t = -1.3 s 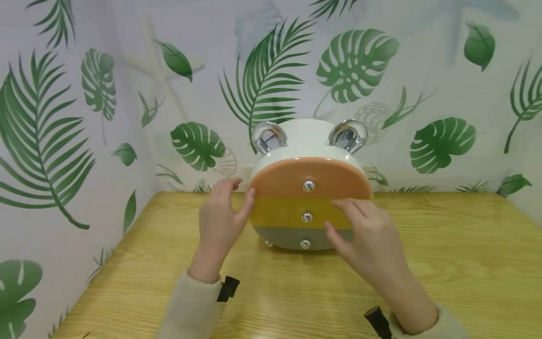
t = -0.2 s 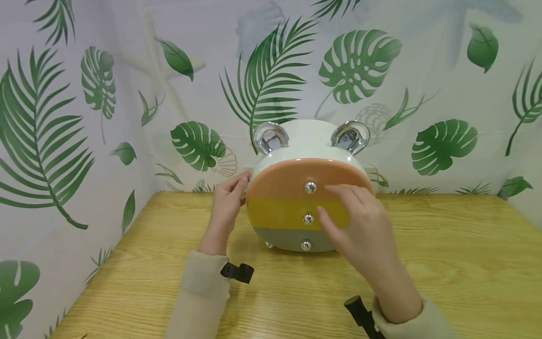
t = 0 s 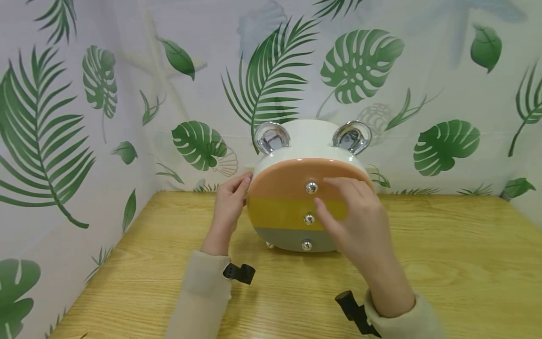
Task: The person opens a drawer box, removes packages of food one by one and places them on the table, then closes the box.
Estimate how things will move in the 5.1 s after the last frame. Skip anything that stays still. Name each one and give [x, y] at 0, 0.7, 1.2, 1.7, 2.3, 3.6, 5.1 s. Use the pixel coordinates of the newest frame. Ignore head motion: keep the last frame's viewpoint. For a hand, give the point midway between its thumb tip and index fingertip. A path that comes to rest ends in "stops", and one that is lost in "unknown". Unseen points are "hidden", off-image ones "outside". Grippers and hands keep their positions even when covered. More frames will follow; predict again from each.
orange drawer with silver knob: [312, 180] [312, 180] [311, 179] [311, 181] [311, 185] [315, 199] [316, 219]
right hand: [325, 191] [313, 188] [313, 186] [315, 186] [317, 194] [324, 214] [330, 236]

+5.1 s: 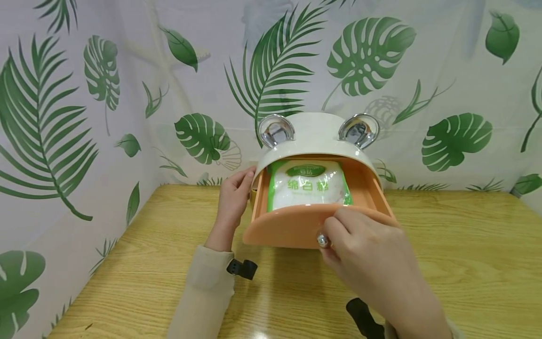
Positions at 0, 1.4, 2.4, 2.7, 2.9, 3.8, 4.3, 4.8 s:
orange drawer with silver knob: [322, 215] [323, 226] stops
right hand: [336, 232] [336, 247] [327, 245] [331, 235] [336, 225] [353, 190] [349, 213] [338, 202]

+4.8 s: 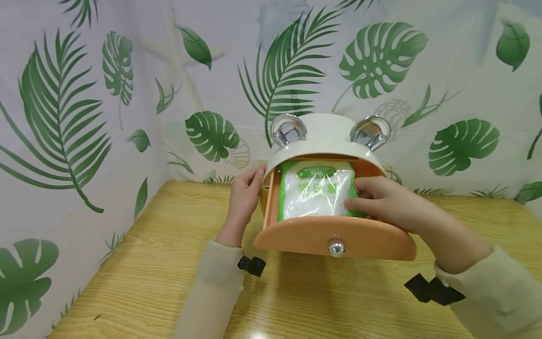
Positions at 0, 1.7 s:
green and white sugar bag: [319, 191] [357, 185]
right hand: [348, 201] [377, 173]

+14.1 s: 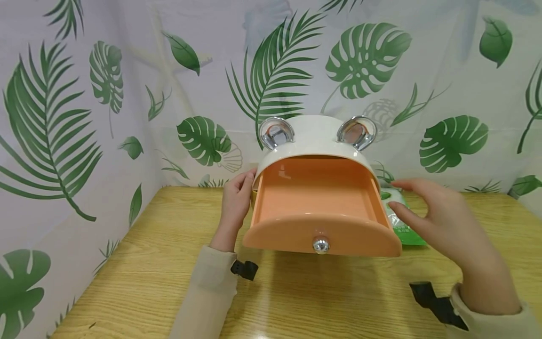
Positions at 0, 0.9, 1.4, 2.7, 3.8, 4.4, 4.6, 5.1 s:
right hand: [388, 194] [387, 201] [383, 211] [352, 234] [333, 245] [329, 247] [329, 246] [324, 246]

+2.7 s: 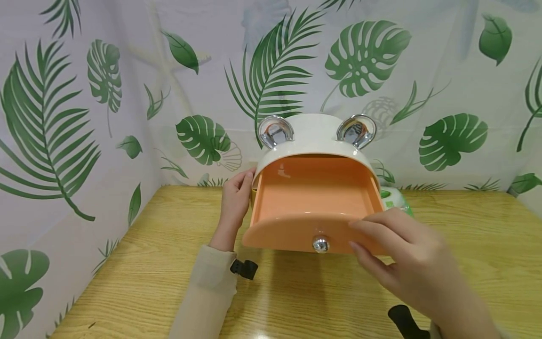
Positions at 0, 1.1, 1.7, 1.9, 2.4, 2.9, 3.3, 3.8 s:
right hand: [352, 233] [332, 244] [328, 246] [329, 245] [323, 245] stops

